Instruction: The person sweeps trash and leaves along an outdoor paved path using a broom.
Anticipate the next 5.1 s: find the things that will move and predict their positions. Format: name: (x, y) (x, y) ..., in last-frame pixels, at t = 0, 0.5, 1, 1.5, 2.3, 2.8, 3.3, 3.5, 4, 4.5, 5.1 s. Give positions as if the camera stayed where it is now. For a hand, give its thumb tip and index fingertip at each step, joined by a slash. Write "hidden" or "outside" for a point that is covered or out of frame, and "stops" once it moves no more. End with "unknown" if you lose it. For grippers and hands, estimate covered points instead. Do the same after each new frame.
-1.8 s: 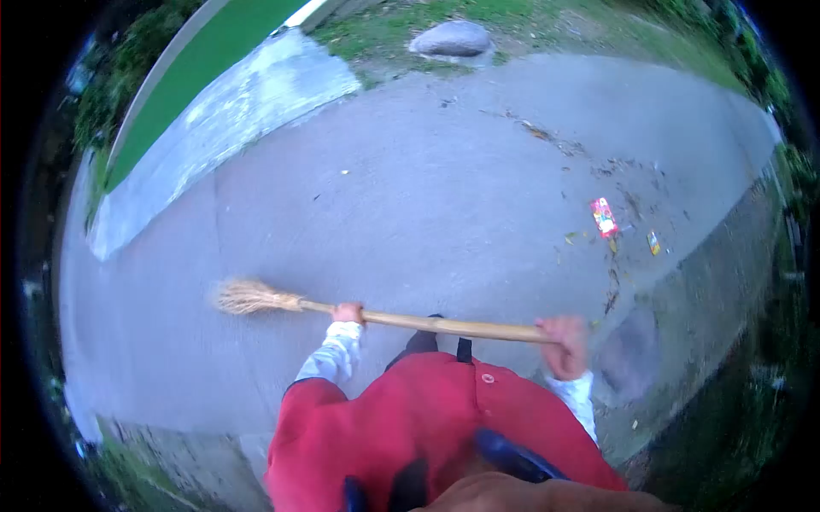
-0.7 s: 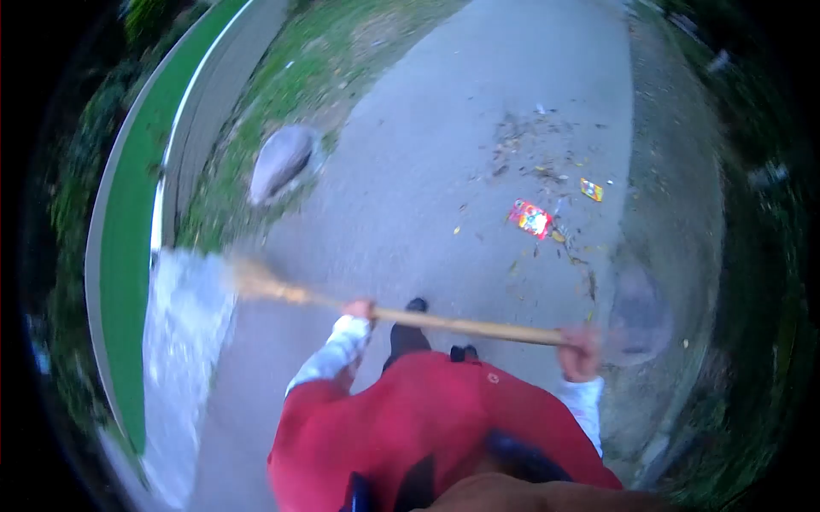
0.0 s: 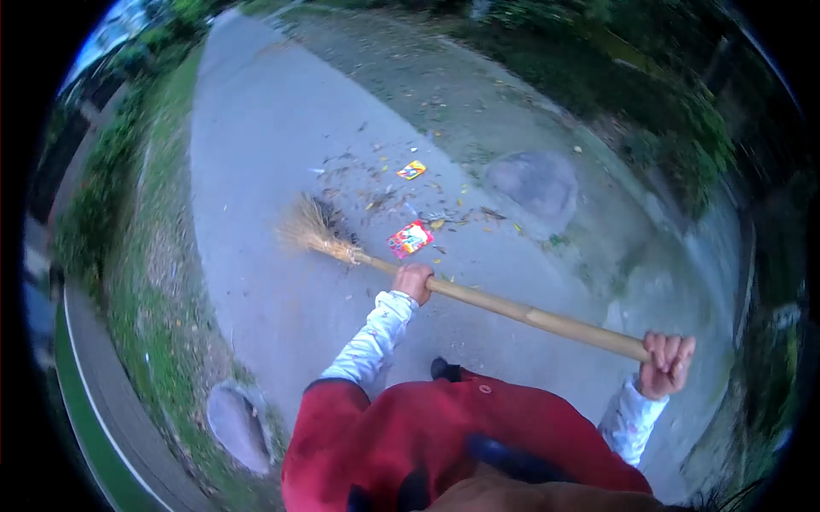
bamboo-handled straw broom: (455, 291) (565, 431) (411, 373) (312, 337) (233, 348) (260, 285) (316, 339) (335, 252) (422, 165) (392, 105) (448, 82)
red snack wrapper: (410, 238) (410, 238) (410, 238) (410, 238) (286, 207) (204, 136) (254, 162) stops
small yellow wrapper: (411, 170) (411, 170) (411, 170) (234, 171) (293, 132) stops
left hand: (433, 285)/(434, 280) (550, 477)/(553, 476) (408, 367)/(412, 364) (328, 322)/(332, 318) (258, 350)/(261, 349) (276, 286)/(278, 285) (330, 344)/(332, 345) (337, 255)/(340, 256) (428, 190)/(430, 186) (389, 121)/(392, 120) (441, 106)/(443, 105)

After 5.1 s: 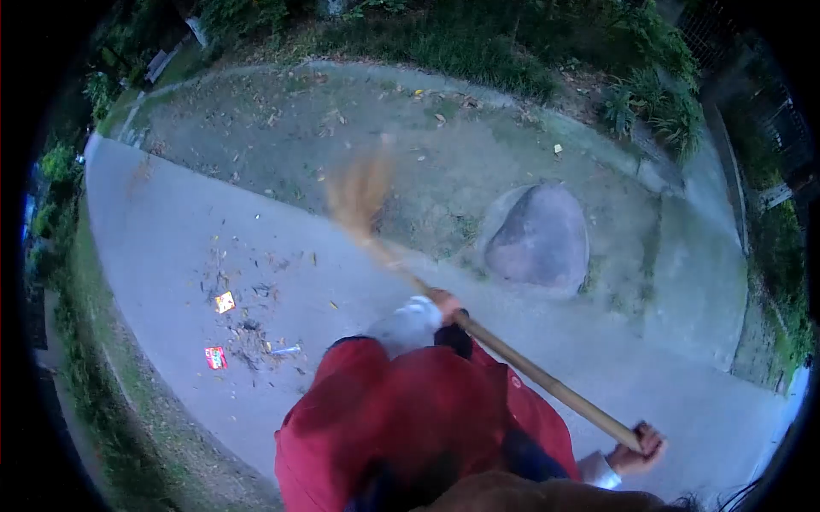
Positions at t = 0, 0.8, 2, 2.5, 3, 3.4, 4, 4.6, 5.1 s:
bamboo-handled straw broom: (471, 326) (470, 158) (308, 207) (286, 177) (286, 135) (334, 101) (278, 120) (341, 293) (206, 216)
red snack wrapper: (215, 358) (215, 358) (215, 358) (215, 358) (215, 358) (215, 358) (161, 248) (202, 354) (202, 354)
small yellow wrapper: (224, 302) (224, 302) (224, 302) (224, 302) (156, 181) (183, 213) stops
left hand: (448, 316)/(451, 311) (489, 199)/(492, 193) (352, 259)/(347, 261) (310, 190)/(307, 190) (285, 147)/(277, 145) (361, 127)/(355, 128) (284, 128)/(282, 126) (397, 307)/(394, 314) (230, 213)/(231, 213)
right hand: (666, 444)/(648, 452) (651, 386)/(626, 378) (285, 45)/(293, 46) outside outside outside outside (208, 181)/(212, 179) (208, 66)/(218, 64)

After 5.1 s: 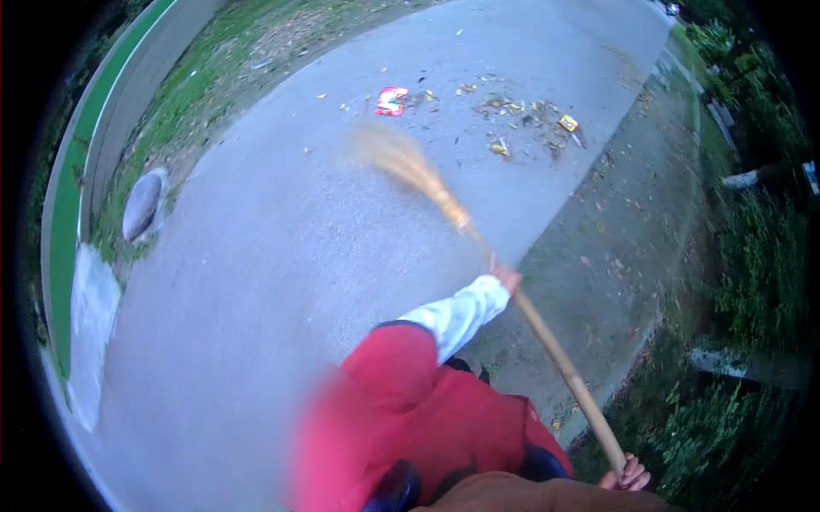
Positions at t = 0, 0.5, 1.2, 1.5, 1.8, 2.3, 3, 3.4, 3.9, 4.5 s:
bamboo-handled straw broom: (512, 291) (504, 248) (281, 222) (396, 144) (478, 97) (334, 120) (205, 227) (299, 95) (414, 129) (409, 296)
red snack wrapper: (391, 101) (536, 31) (504, 58) stops
left hand: (511, 287)/(512, 286) (482, 252)/(485, 246) (288, 252)/(286, 252) (399, 160)/(397, 160) (485, 110)/(486, 109) (330, 144)/(329, 140) (232, 263)/(231, 263) (320, 108)/(322, 108) (405, 143)/(405, 142) (367, 322)/(361, 319)
right hand: (646, 478)/(637, 483) (683, 370)/(677, 377) (408, 118)/(411, 123) (565, 160)/(565, 171) (645, 194)/(639, 200) (491, 46)/(497, 52) (230, 100)/(233, 98) (383, 65)/(386, 78) (596, 229)/(586, 238) (550, 203)/(547, 204)

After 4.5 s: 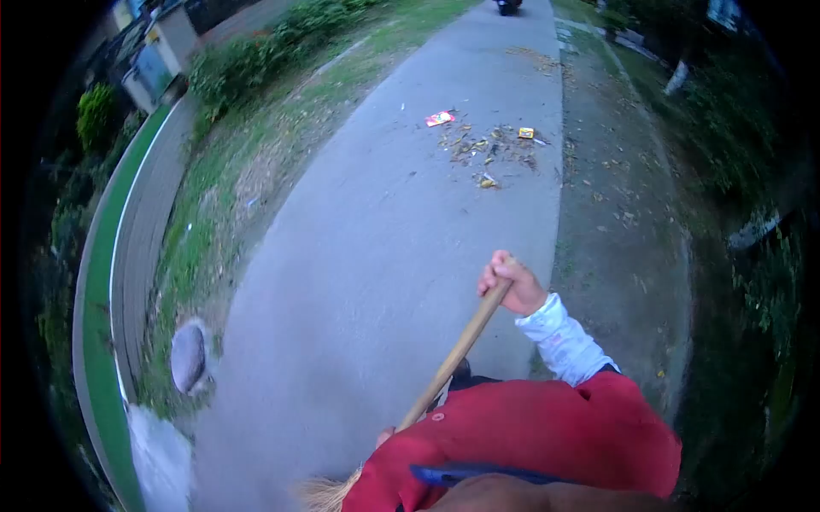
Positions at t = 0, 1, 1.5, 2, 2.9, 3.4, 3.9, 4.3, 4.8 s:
bamboo-handled straw broom: (423, 402) (693, 346) (663, 381) (622, 470) outside outside (647, 380) (702, 247) (620, 147)
left hand: (406, 432)/(400, 432) (651, 344)/(653, 341) (632, 383)/(633, 378) (585, 474)/(582, 472) outside outside (630, 370)/(628, 367) (683, 250)/(684, 246) (589, 192)/(587, 188)

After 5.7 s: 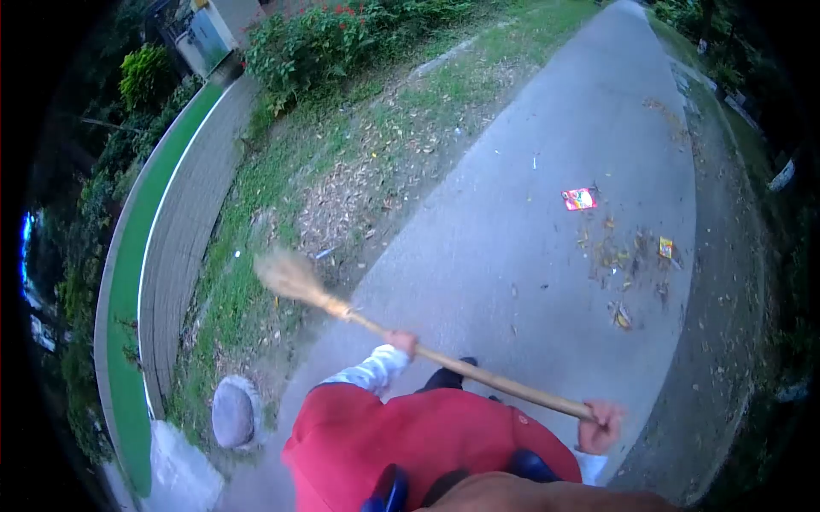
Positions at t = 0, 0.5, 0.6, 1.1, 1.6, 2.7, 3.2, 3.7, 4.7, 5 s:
bamboo-handled straw broom: (423, 352) (518, 302) (556, 304) (668, 418) (692, 427) (764, 344) (768, 337) (782, 347) (753, 337) (767, 305)
left hand: (414, 351)/(415, 345) (514, 318)/(518, 315) (549, 315)/(554, 313) (650, 424)/(652, 422) (667, 429)/(668, 429) (751, 346)/(750, 345) (752, 349)/(751, 345) (767, 358)/(768, 355) (719, 355)/(719, 351) (747, 313)/(748, 310)
right hand: (618, 417)/(615, 421) (659, 440)/(654, 447) (657, 469)/(650, 477) unknown

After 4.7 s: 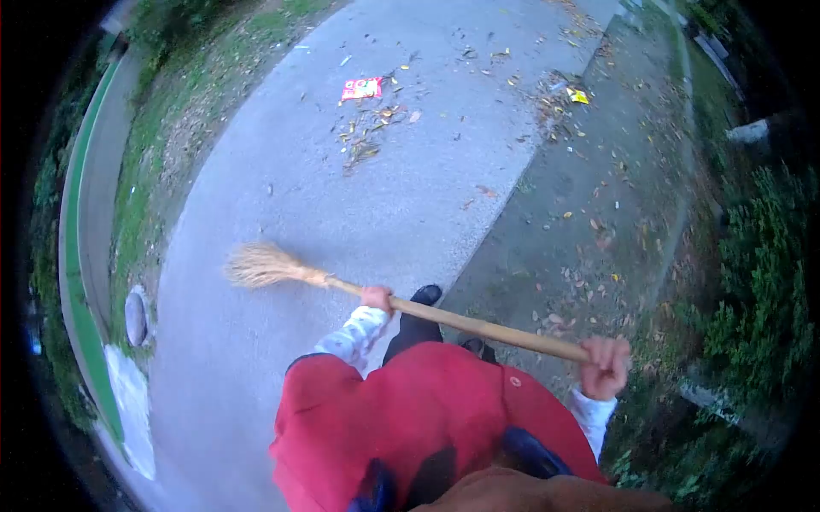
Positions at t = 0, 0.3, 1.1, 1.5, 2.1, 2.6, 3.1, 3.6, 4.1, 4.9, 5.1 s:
bamboo-handled straw broom: (404, 306) (511, 253) (361, 294) (365, 184) (630, 185) (605, 280) (664, 316) (638, 380) (625, 277) (340, 114) (368, 110)
red snack wrapper: (361, 88) (361, 88) (361, 88) (361, 88) (615, 68) (653, 148) (653, 148) (653, 148) (653, 148) hidden hidden
left hand: (393, 303)/(391, 297) (504, 253)/(507, 249) (349, 288)/(349, 280) (360, 208)/(360, 203) (615, 192)/(617, 192) (553, 274)/(558, 267) (657, 315)/(662, 312) (629, 376)/(634, 373) (619, 275)/(624, 271) (354, 152)/(349, 150) (369, 160)/(365, 159)
right hand: (624, 360)/(619, 365) (626, 468)/(616, 472) (576, 357)/(579, 360) (556, 198)/(558, 208) (684, 407)/(671, 413) (697, 424)/(691, 426) (679, 504)/(683, 496) outside (682, 451)/(680, 450) outside outside

